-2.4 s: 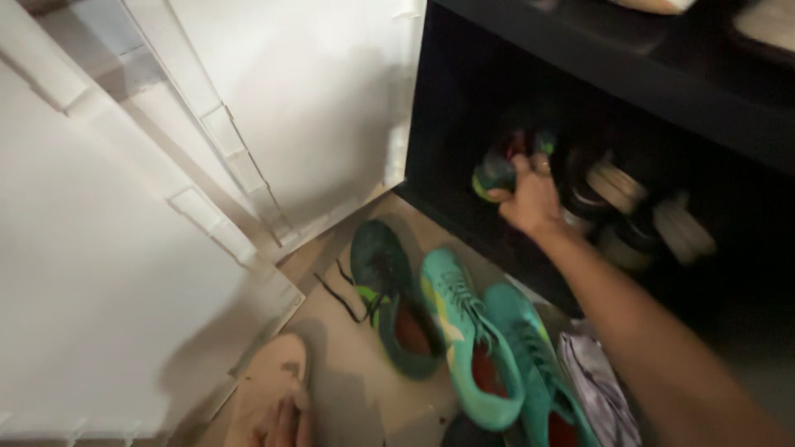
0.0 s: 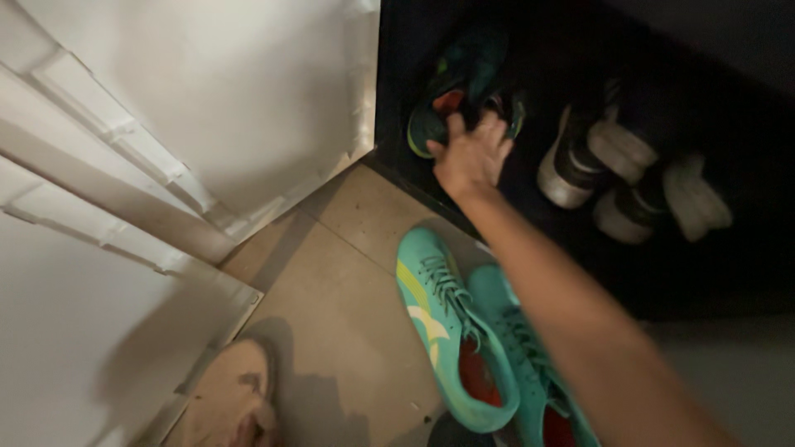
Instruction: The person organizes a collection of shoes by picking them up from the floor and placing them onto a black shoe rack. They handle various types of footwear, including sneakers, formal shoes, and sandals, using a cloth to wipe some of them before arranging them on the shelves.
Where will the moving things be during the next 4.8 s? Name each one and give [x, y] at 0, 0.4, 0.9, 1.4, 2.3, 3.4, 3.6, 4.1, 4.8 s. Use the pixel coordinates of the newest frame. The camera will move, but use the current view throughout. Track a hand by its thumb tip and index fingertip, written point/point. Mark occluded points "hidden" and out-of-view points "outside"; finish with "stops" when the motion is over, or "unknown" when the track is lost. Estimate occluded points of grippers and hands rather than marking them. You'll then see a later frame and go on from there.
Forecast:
dark green sneaker with lime sole: [503, 114] [519, 112] [507, 115] [509, 116] [508, 114] [493, 141] stops
dark green sneaker with lime sole: [450, 93] [464, 96] [449, 101] [448, 117] [438, 120] [448, 126] stops
turquoise soccer shoe: [455, 328] [455, 328] [455, 328] [455, 328] [455, 328] [455, 328] [455, 328] [457, 341] [418, 319]
black soccer shoe with white logo and red insole: [457, 435] [457, 435] [457, 435] [457, 435] [457, 435] [457, 435] [457, 435] outside outside
left hand: [308, 435]/[274, 402] [417, 314]/[396, 264] [482, 285]/[446, 239] [477, 296]/[446, 255] [495, 328]/[441, 269] [454, 403]/[447, 313] [433, 436]/[429, 349] outside/[473, 398] [408, 408]/[401, 362]
right hand: [433, 148]/[451, 123] [450, 153]/[460, 126] [438, 144]/[455, 128] [461, 155]/[470, 107] [449, 129]/[461, 105] outside/[529, 424] outside outside outside

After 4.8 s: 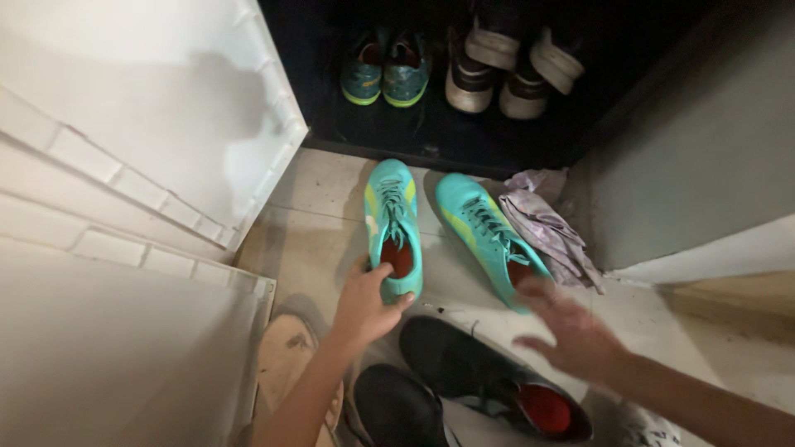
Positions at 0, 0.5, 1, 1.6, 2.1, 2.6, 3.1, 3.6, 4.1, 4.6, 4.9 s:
turquoise soccer shoe: [393, 230] [382, 224] [355, 206] [352, 212] [349, 209] [339, 203] [325, 199] [375, 217] [365, 8] [362, 8] [368, 5]
turquoise soccer shoe: [492, 238] [484, 237] [426, 151] outside outside outside outside outside outside hidden hidden
left hand: [410, 297]/[392, 268] [399, 285]/[378, 261] [383, 286]/[362, 256] [368, 302]/[351, 280] [355, 287]/[348, 275] [364, 294]/[345, 274] [370, 266]/[351, 248] [373, 294]/[353, 250] [336, 296]/[319, 267] [315, 300]/[305, 281] [316, 305]/[308, 291]
right hand: [516, 348]/[509, 296] [533, 309]/[535, 298] [470, 221]/[475, 198] outside [455, 6]/outside [384, 72]/[378, 58] [370, 298]/[356, 243] [449, 253]/[439, 223] [430, 57]/[433, 27] [427, 44]/[443, 26] [430, 34]/[448, 7]

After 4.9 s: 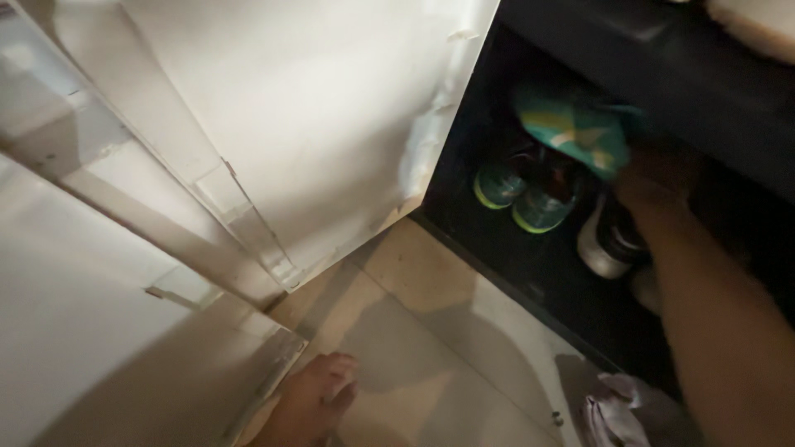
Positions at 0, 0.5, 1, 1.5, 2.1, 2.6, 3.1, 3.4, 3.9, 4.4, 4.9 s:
turquoise soccer shoe: [574, 129] [614, 141] stops
black soccer shoe with white logo and red insole: outside outside outside outside outside outside outside outside outside outside [519, 401]
black soccer shoe with white logo and red insole: outside outside outside outside outside outside [497, 421] [497, 421] [497, 421] [491, 415] [549, 300]
left hand: [354, 390]/[353, 366] [366, 415]/[367, 387] outside outside outside outside [396, 416]/[416, 377] [343, 445]/[371, 384] [364, 440]/[370, 398] [401, 446]/[394, 387] [369, 406]/[362, 362]
right hand: [611, 170]/[645, 152] [579, 227]/[608, 180] outside outside outside outside outside outside outside outside outside

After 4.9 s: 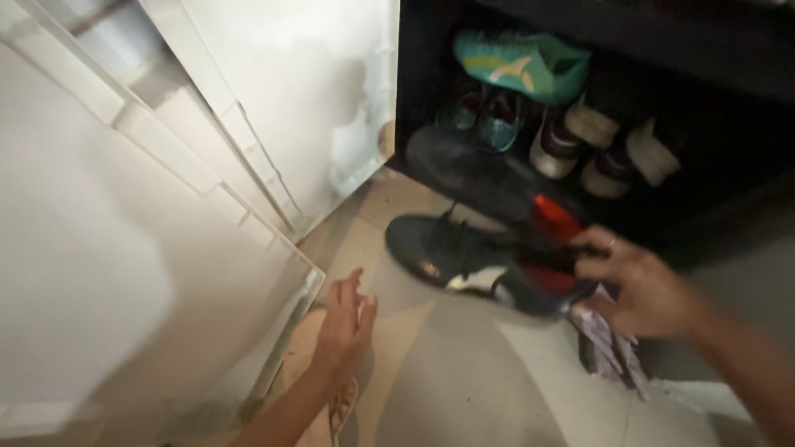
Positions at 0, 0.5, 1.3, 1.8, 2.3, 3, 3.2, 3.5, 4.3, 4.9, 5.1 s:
black soccer shoe with white logo and red insole: [484, 263] [488, 147] [548, 135] [533, 130] [543, 113] [484, 119] [480, 135] [486, 137] [492, 108] [508, 115] [502, 112]
black soccer shoe with white logo and red insole: [497, 189] [492, 90] [512, 90] [524, 90] [513, 84] [498, 75] [503, 92] [504, 95] [526, 74] stops
left hand: [373, 298]/[362, 272] [358, 314]/[354, 291] [447, 215]/[451, 179] [492, 154]/[480, 120] [489, 147]/[494, 131] [484, 149]/[458, 135] [482, 141]/[462, 145] [481, 135]/[457, 138] [492, 112]/[467, 116] [500, 105]/[469, 76] [498, 109]/[467, 80]
right hand: [579, 311]/[566, 281] [549, 167]/[553, 138] [609, 160]/[619, 147] [599, 163]/[601, 156] [594, 143]/[615, 133] [542, 147]/[559, 130] [544, 121]/[551, 116] [547, 140]/[554, 122] [551, 108]/[564, 85] [536, 140]/[545, 116] [532, 141]/[541, 102]

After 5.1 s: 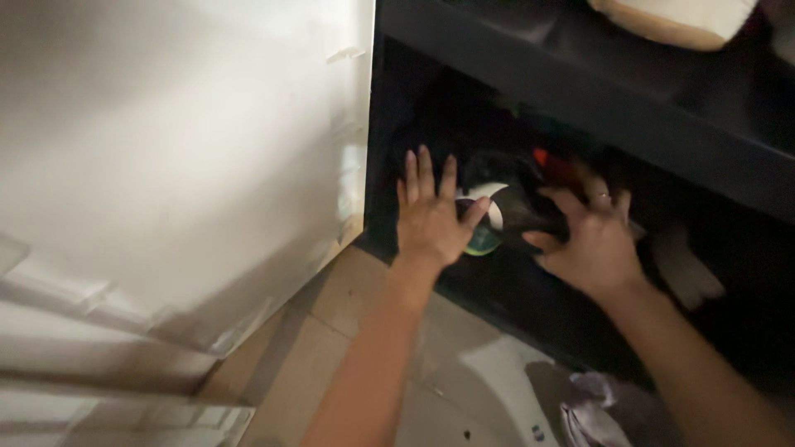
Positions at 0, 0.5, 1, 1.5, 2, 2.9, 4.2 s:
pale lilac cloth: [599, 411] [599, 411] [592, 423] [588, 438] outside outside outside
left hand: [491, 197]/[450, 153] [437, 326]/[415, 277] outside outside outside outside outside
right hand: [534, 239]/[547, 192] [569, 407]/[570, 378] outside/[627, 435] [604, 431]/[607, 392] outside/[558, 432] outside outside

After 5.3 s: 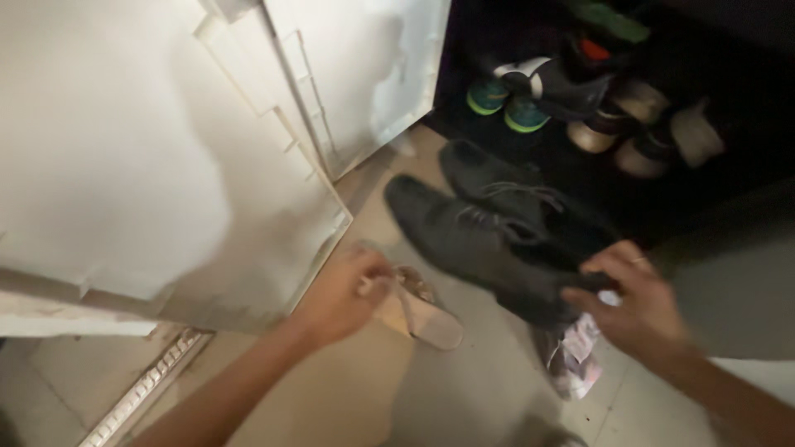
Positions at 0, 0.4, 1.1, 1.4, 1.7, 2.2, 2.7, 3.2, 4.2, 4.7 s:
pale lilac cloth: [571, 358] [571, 358] [560, 328] [572, 266] [468, 252] [503, 203] [463, 151] [458, 146] [595, 337] [585, 344]
beige cross-strap sandal: [410, 310] [376, 297] [344, 320] stops
black lace-up dress shoe: [491, 251] [467, 254] [422, 256] [417, 263] [414, 260] [417, 256] [430, 254] stops
black lace-up dress shoe: [532, 209] [512, 229] [487, 251] [487, 251] [486, 244] [485, 272] [496, 264] [494, 268] [500, 266] [498, 261]
left hand: [386, 290]/[392, 279] [434, 336]/[427, 312] [434, 351]/[433, 315] [487, 355]/[479, 312] [485, 356]/[470, 320] [481, 359]/[468, 315] [482, 365]/[469, 312] [481, 366]/[470, 314] [481, 362]/[471, 323] [480, 345]/[469, 328]
right hand: [566, 296]/[582, 276] [507, 301]/[530, 288] [536, 328]/[534, 273] [557, 267]/[544, 241] [485, 277]/[475, 259] [506, 218]/[493, 196] [449, 210]/[432, 206] [457, 198]/[436, 184] [589, 303]/[584, 300] [555, 312]/[554, 316]

